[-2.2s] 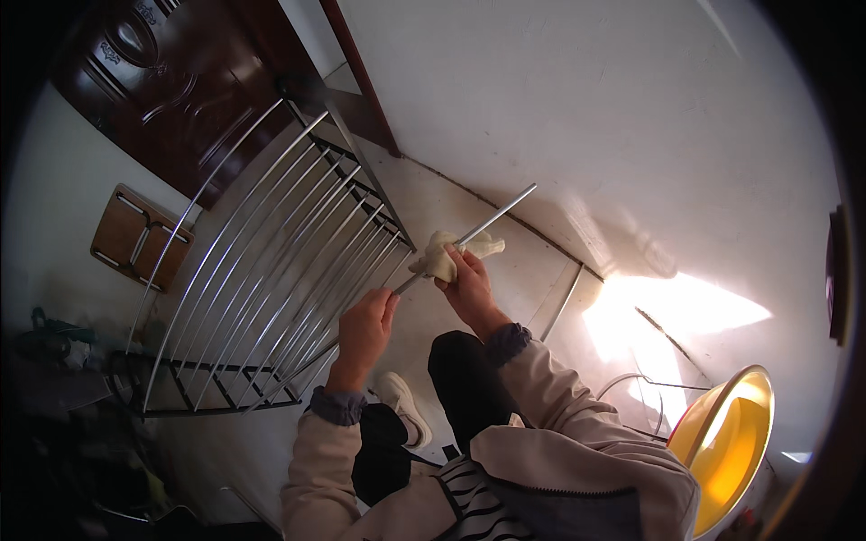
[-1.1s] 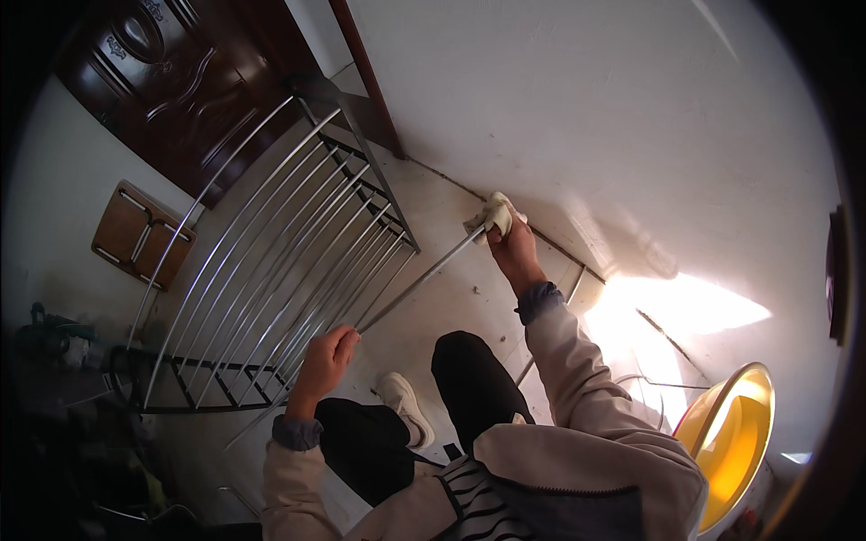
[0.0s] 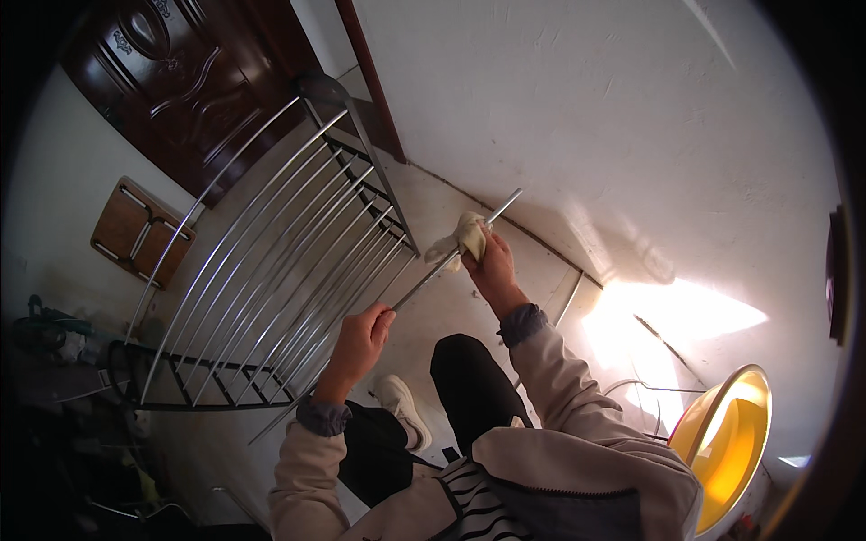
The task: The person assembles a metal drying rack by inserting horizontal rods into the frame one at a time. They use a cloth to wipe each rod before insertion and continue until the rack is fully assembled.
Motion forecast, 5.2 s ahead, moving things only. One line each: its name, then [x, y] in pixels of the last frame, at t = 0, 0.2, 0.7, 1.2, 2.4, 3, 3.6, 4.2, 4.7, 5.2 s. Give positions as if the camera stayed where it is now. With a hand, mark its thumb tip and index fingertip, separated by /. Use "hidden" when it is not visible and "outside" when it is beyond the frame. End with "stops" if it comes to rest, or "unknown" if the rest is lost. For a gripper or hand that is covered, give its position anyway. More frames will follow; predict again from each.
thin silver metal rod: [395, 307] [386, 318] [411, 266] [390, 262] [342, 295] [367, 274] [271, 312] [324, 284] [325, 312] [261, 307]
cream wiping cloth: [464, 238] [493, 219] [426, 239] [413, 274] [505, 223] [400, 317] [539, 307] [457, 301] [416, 273] [365, 250]
left hand: [392, 314]/[388, 320] [382, 325]/[379, 331] [392, 267]/[382, 248] [340, 231]/[348, 258] [232, 271]/[258, 291] [262, 250]/[295, 271] [106, 398]/[122, 395] [200, 388]/[215, 387] [231, 392]/[243, 392] [194, 391]/[201, 372]
right hand: [483, 223]/[472, 227] [516, 200]/[504, 204] [433, 221]/[425, 223] [410, 277]/[419, 264] [509, 215]/[504, 221] [392, 295]/[399, 278] [543, 292]/[542, 283] [456, 250]/[440, 247] [410, 234]/[399, 240] [355, 202]/[348, 211]

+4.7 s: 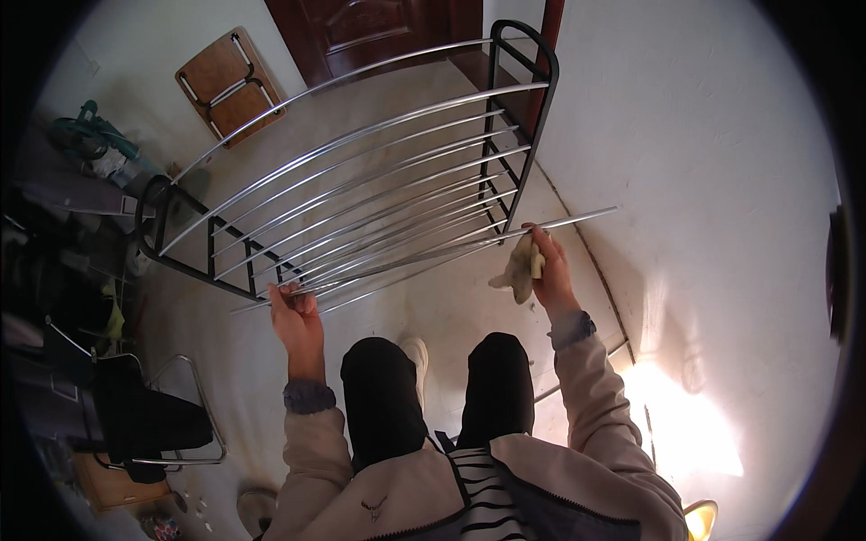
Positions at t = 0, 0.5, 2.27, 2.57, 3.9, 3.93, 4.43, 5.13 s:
thin silver metal rod: [419, 257] [376, 224] [353, 102] [367, 81] [341, 115] [340, 116] [339, 117] [324, 127]
cream wiping cloth: [521, 268] [504, 224] [523, 226] [527, 212] [449, 144] [450, 144] [453, 141] [479, 144]
left hand: [268, 286]/[282, 292] [241, 273]/[259, 256] [249, 162]/[252, 144] [261, 127]/[262, 116] [278, 143]/[283, 135] [278, 143]/[283, 135] [287, 140]/[293, 133] [297, 139]/[305, 130]
right hand: [537, 230]/[521, 228] [520, 175]/[506, 178] [550, 180]/[532, 178] [542, 160]/[529, 153] [439, 82]/[429, 94] [439, 81]/[429, 95] [454, 84]/[440, 92] [468, 83]/[451, 91]

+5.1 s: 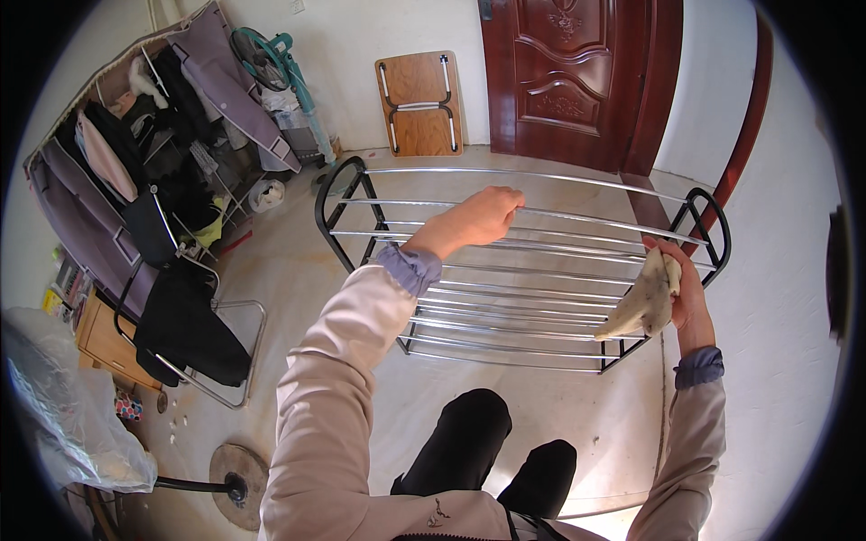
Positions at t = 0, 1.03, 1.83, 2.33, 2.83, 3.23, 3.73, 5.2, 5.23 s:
thin silver metal rod: [589, 514] [589, 514] [570, 513] [572, 514] [680, 428] [679, 390] [639, 394] [572, 383] [576, 387]
cream wiping cloth: [648, 296] [623, 471] [514, 529] [519, 526] [633, 452] [635, 425] [629, 410] [660, 411] [661, 411]
left hand: [510, 211]/[519, 207] [576, 309]/[588, 305] [570, 393]/[571, 392] [550, 388]/[552, 389] [604, 426]/[618, 410] [626, 405]/[627, 396] [594, 403]/[585, 399] [487, 393]/[497, 381] [493, 396]/[504, 385]
right hand: [664, 241]/[646, 239] [659, 469]/[643, 470] [538, 516]/[538, 521] [539, 514]/[538, 518] [635, 451]/[639, 449] [677, 424]/[663, 410] [653, 418]/[647, 396] [682, 425]/[680, 404] [681, 423]/[679, 402]

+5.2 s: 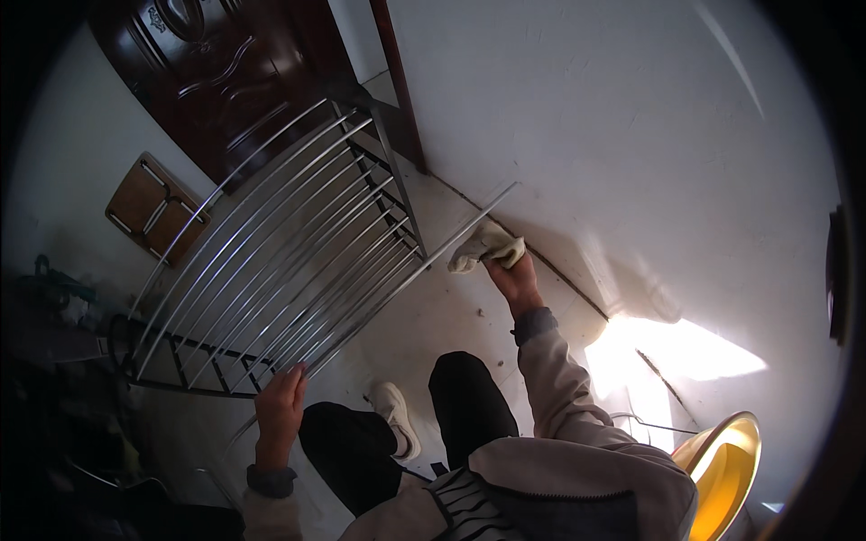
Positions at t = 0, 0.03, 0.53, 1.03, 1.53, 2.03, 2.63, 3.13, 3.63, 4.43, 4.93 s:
thin silver metal rod: [379, 307] [384, 307] [377, 340] [372, 330] [352, 369] [336, 358] [315, 352] [341, 334] [352, 327] [387, 295] [365, 195]
cream wiping cloth: [487, 248] [486, 247] [475, 237] [426, 261] [462, 225] [467, 217] [455, 223] [446, 222] [452, 223] [453, 220] [427, 229]
left hand: [301, 383]/[298, 369] [307, 381]/[305, 366] [321, 398]/[316, 381] [332, 378]/[325, 367] [291, 437]/[290, 426] [274, 424]/[268, 411] [253, 414]/[247, 403] [261, 411]/[259, 401] [278, 399]/[277, 388] [308, 363]/[308, 354] [344, 327]/[336, 300]
right hand: [521, 236]/[498, 226] [517, 237]/[493, 226] [504, 209]/[487, 212] [457, 223]/[438, 232] [490, 196]/[473, 204] [482, 191]/[480, 194] [468, 198]/[452, 191] [467, 207]/[452, 199] [479, 195]/[454, 206] [492, 185]/[467, 198] [394, 247]/[408, 255]

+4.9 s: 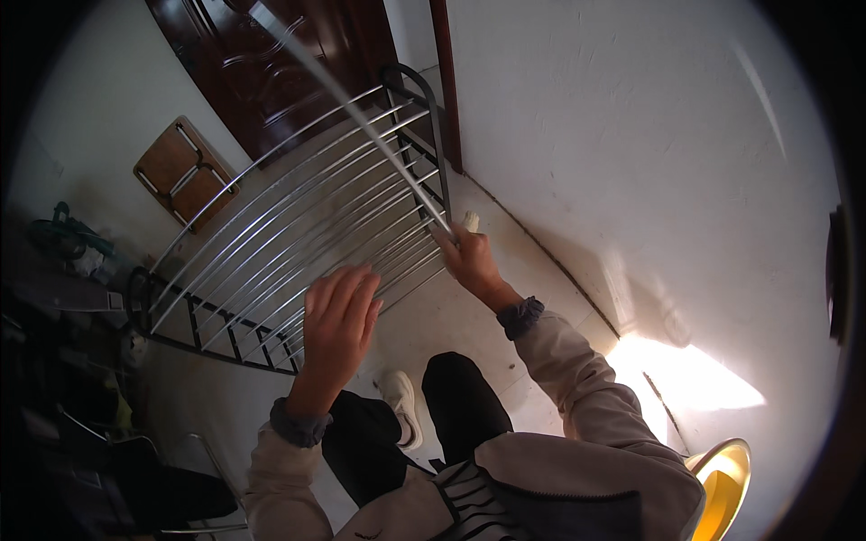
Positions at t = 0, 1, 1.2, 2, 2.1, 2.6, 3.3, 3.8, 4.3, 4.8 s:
thin silver metal rod: [413, 183] [361, 332] [345, 316] [432, 271] [426, 273] [429, 267] [430, 268] [436, 269] [430, 271] [443, 278]
cream wiping cloth: [468, 223] [538, 296] [550, 285] [470, 265] [465, 268] [468, 259] [417, 288] [437, 277] [476, 262] [466, 258]
left hand: [381, 304]/[378, 277] [269, 369]/[263, 356] [264, 369]/[257, 355] [373, 326]/[368, 314] [373, 327]/[368, 316] [375, 325]/[369, 318] [382, 322]/[377, 314] [384, 322]/[379, 312] [380, 325]/[375, 315] [386, 330]/[381, 320]
right hand: [435, 236]/[446, 246] [516, 268]/[530, 260] [553, 243]/[553, 246] [495, 258]/[484, 248] [488, 260]/[478, 252] [488, 246]/[480, 239] [435, 260]/[418, 261] [454, 263]/[443, 249] [501, 251]/[476, 243] [483, 244]/[468, 239]

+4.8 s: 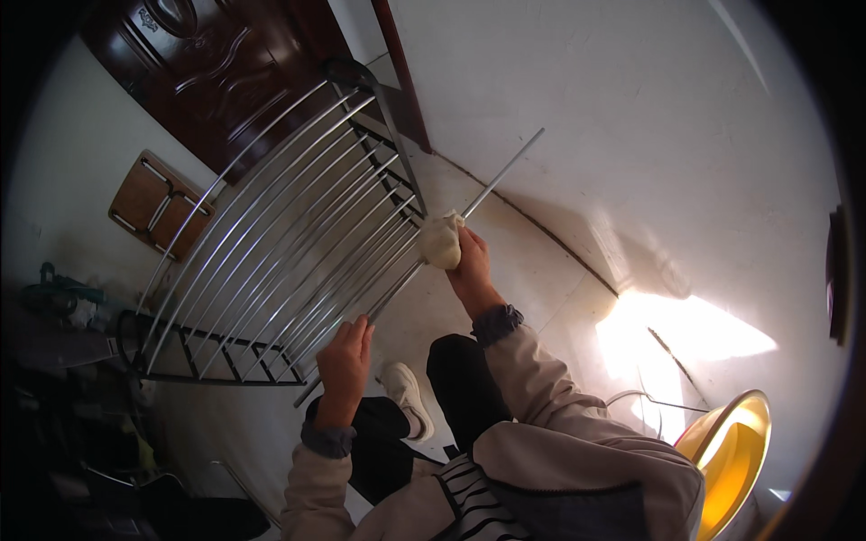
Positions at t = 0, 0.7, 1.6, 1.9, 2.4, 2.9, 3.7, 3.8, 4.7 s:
thin silver metal rod: [419, 265] [414, 263] [407, 246] [410, 243] [228, 227] hidden hidden hidden hidden
cream wiping cloth: [441, 239] [450, 225] [411, 252] [459, 211] [288, 172] [19, 280] hidden hidden hidden
left hand: [369, 328]/[364, 319] [361, 329]/[355, 320] [352, 306]/[348, 297] [339, 305]/[338, 295] [182, 399]/[171, 372] unknown
right hand: [456, 222]/[440, 220] [447, 225]/[452, 205] [427, 233]/[420, 229] [485, 197]/[469, 193] [309, 107]/[296, 132] unknown

